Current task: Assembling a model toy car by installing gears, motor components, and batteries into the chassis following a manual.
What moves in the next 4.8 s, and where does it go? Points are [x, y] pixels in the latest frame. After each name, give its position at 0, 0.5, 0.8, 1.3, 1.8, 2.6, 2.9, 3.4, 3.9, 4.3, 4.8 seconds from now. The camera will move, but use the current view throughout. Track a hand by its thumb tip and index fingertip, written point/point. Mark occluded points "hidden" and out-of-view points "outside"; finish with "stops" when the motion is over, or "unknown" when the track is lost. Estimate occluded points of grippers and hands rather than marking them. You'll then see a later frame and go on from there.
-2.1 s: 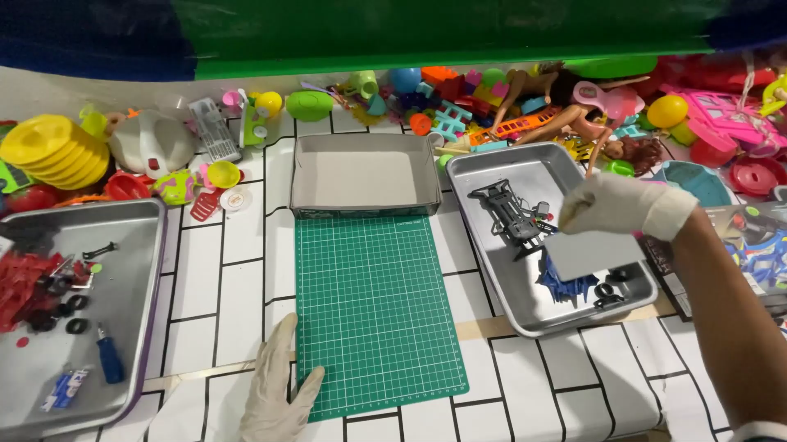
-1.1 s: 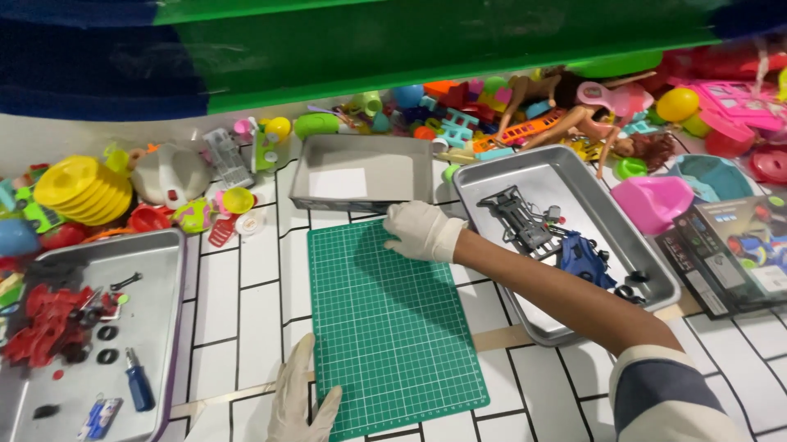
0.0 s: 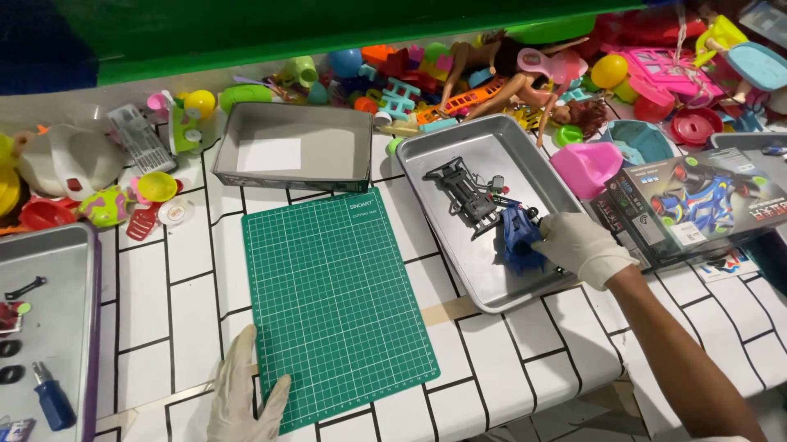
black toy car chassis: [466, 196] [460, 186] [478, 194] [485, 159] [357, 300] stops
blue toy car body shell: [520, 237] [541, 212] stops
small copper contact piece: hidden hidden hidden hidden hidden hidden hidden [459, 184] [459, 196] [370, 243] [350, 270]
left hand: [285, 377]/[246, 327] [283, 381]/[242, 332] [283, 378]/[245, 329] [286, 380]/[244, 330] [284, 379]/[244, 332] [368, 337]/[334, 245] [362, 329]/[337, 232] [359, 322]/[342, 243] [357, 320]/[340, 246] [363, 320]/[328, 244] [364, 319]/[332, 254]
right hand: [536, 244]/[551, 251] [480, 217]/[492, 201] [515, 205]/[505, 192] [524, 180]/[510, 152] [374, 207]/[347, 191] [486, 174]/[484, 164] [488, 169]/[480, 154] [437, 194]/[440, 180] [451, 208]/[442, 193] [379, 243]/[364, 240] [361, 270]/[341, 257]

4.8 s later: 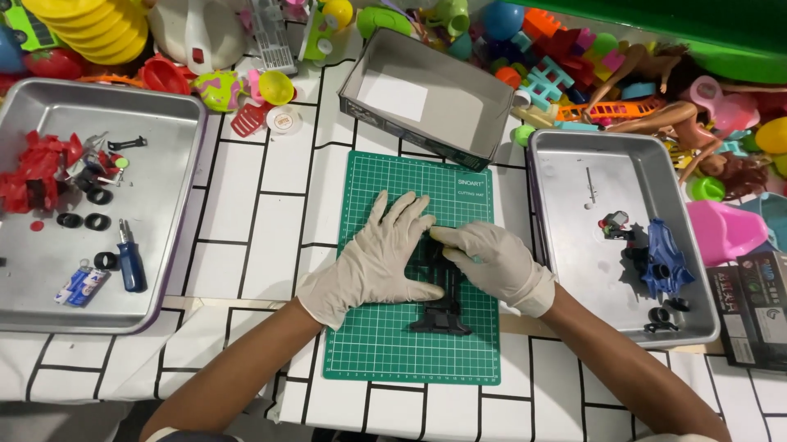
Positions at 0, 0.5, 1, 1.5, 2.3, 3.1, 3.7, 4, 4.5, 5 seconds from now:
right hand: [450, 250]/[435, 230] [445, 260]/[432, 230] [448, 259]/[437, 219] [445, 246]/[441, 207] [491, 236]/[482, 221] [596, 196]/[592, 183] [540, 206]/[539, 194] [469, 236]/[452, 228] [457, 257]/[440, 218] [452, 259]/[438, 232]

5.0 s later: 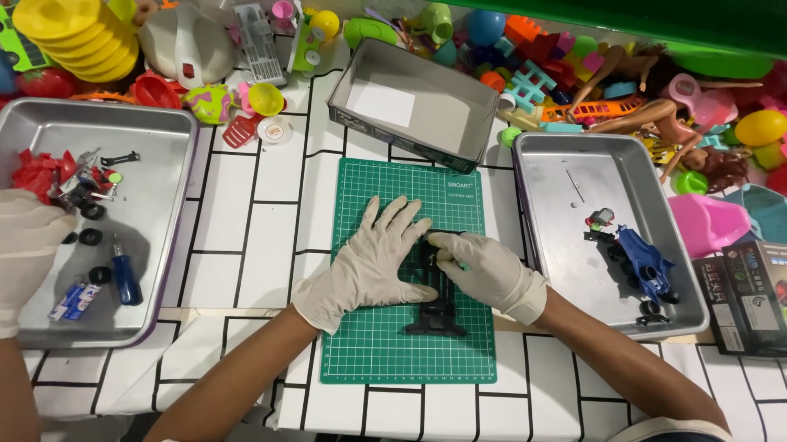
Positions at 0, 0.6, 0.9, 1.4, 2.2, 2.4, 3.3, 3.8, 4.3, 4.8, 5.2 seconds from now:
left hand: [436, 305]/[428, 223] [438, 307]/[424, 229] [439, 307]/[422, 229] [439, 305]/[426, 227] [438, 307]/[424, 226] [439, 307]/[425, 226] [438, 307]/[426, 226] [438, 309]/[419, 230] [438, 309]/[424, 222] [444, 305]/[432, 200] [441, 304]/[430, 205]
right hand: [445, 261]/[430, 235] [453, 259]/[432, 226] [448, 271]/[427, 228] [452, 270]/[431, 233] [456, 256]/[429, 234] [458, 253]/[428, 235] [455, 254]/[429, 237] [459, 250]/[434, 223] [471, 227]/[461, 193] [605, 206]/[606, 191] [601, 220]/[594, 191]

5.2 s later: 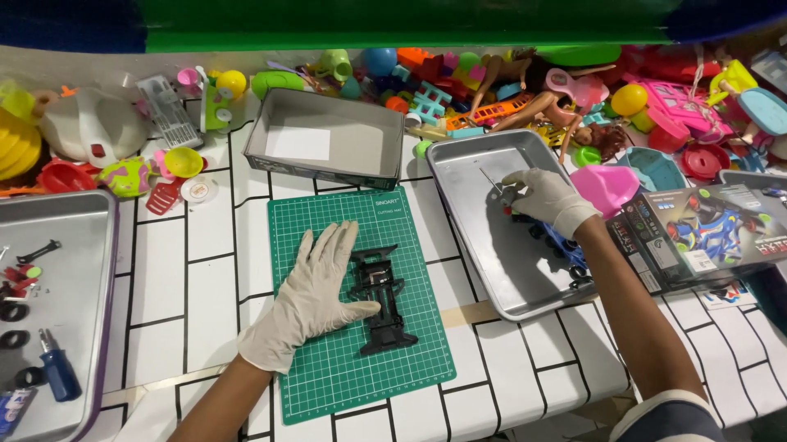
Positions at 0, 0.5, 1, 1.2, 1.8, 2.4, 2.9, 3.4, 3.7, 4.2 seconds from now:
small silver electric motor: [510, 193] [501, 189] [387, 260] [365, 264] [370, 254] [364, 255] [363, 251] [356, 246] stops
left hand: [387, 315]/[357, 225] [385, 310]/[355, 220] [377, 294]/[376, 271] [366, 279]/[360, 273] [351, 261]/[353, 254] [344, 260]/[354, 263] [356, 258]/[349, 251] [358, 262]/[345, 253] [358, 262]/[343, 251] [352, 259]/[345, 252]
right hand: [517, 205]/[506, 181] [494, 200]/[488, 183] [381, 274]/[385, 246] [360, 276]/[365, 253] [376, 259]/[385, 240] [362, 262]/[377, 242] [363, 259]/[376, 241] [357, 251]/[366, 230] [353, 254]/[362, 231] [359, 248]/[366, 226]

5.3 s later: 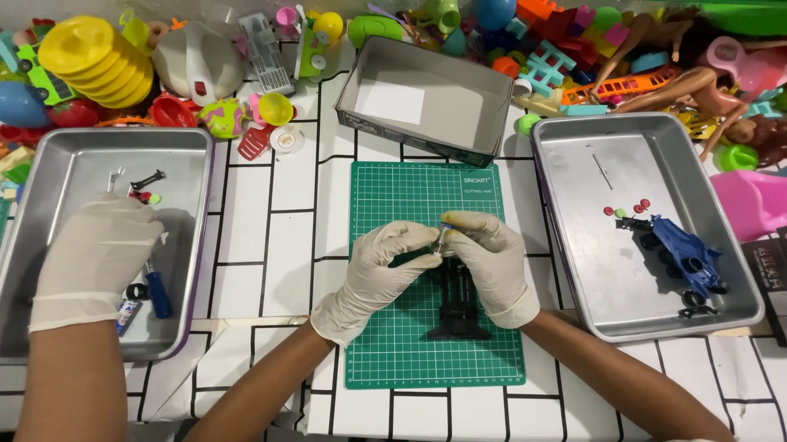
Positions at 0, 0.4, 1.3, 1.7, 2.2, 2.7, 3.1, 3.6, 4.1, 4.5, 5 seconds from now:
blue toy car body shell: [686, 255] [686, 255] [686, 255] [686, 255] [686, 255] [686, 255] [686, 255] [686, 255] [686, 255] [678, 247] [607, 210]
small silver electric motor: [443, 233] [445, 235] [443, 242] [442, 241] [448, 238] [453, 240] [459, 259] stops
left hand: [431, 236]/[435, 222] [453, 260]/[438, 239] [442, 270]/[438, 248] [421, 260]/[434, 241] [451, 257]/[443, 254] [458, 276]/[437, 225] [462, 309]/[445, 224] [461, 307]/[446, 225] [461, 309]/[447, 222] [462, 301]/[445, 214] [460, 305]/[448, 222]
right hand: [446, 234]/[453, 215] [444, 237]/[452, 207] [444, 243]/[450, 224] [443, 244]/[448, 229] [446, 239]/[452, 214] [471, 245]/[464, 226] [460, 266]/[450, 254] [496, 283]/[463, 265] [525, 275]/[485, 246] [687, 265]/[686, 262] [708, 216]/[714, 195]

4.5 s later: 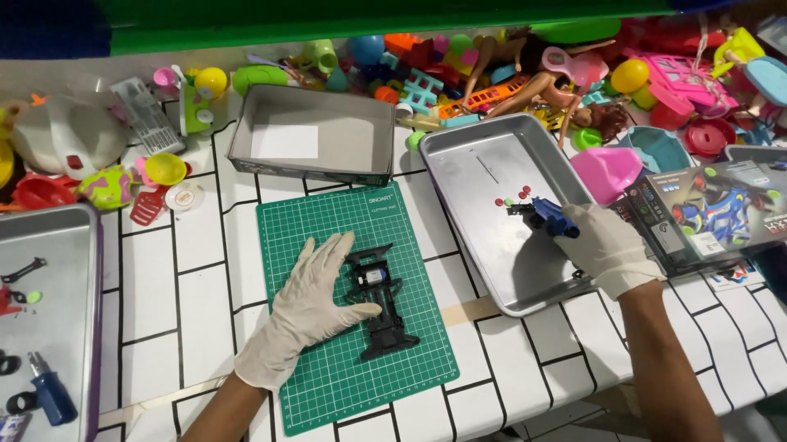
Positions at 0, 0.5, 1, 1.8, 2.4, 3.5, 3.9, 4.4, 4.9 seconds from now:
blue toy car body shell: [555, 219] [492, 199] [492, 199] [488, 195] [506, 235] stops
left hand: [380, 310]/[350, 234] [382, 315]/[355, 241] [378, 310]/[355, 238] [378, 310]/[357, 240] [376, 308]/[357, 241] [391, 332]/[378, 322] [385, 319]/[376, 329] [382, 326]/[382, 327] [383, 319]/[376, 322]
right hand: [563, 232]/[564, 230] [560, 188]/[562, 170] [590, 229]/[571, 216] [518, 190]/[517, 189] [556, 207]/[542, 201] [400, 319]/[396, 313] [403, 344]/[392, 313] [403, 342]/[390, 313] [403, 317]/[394, 308]

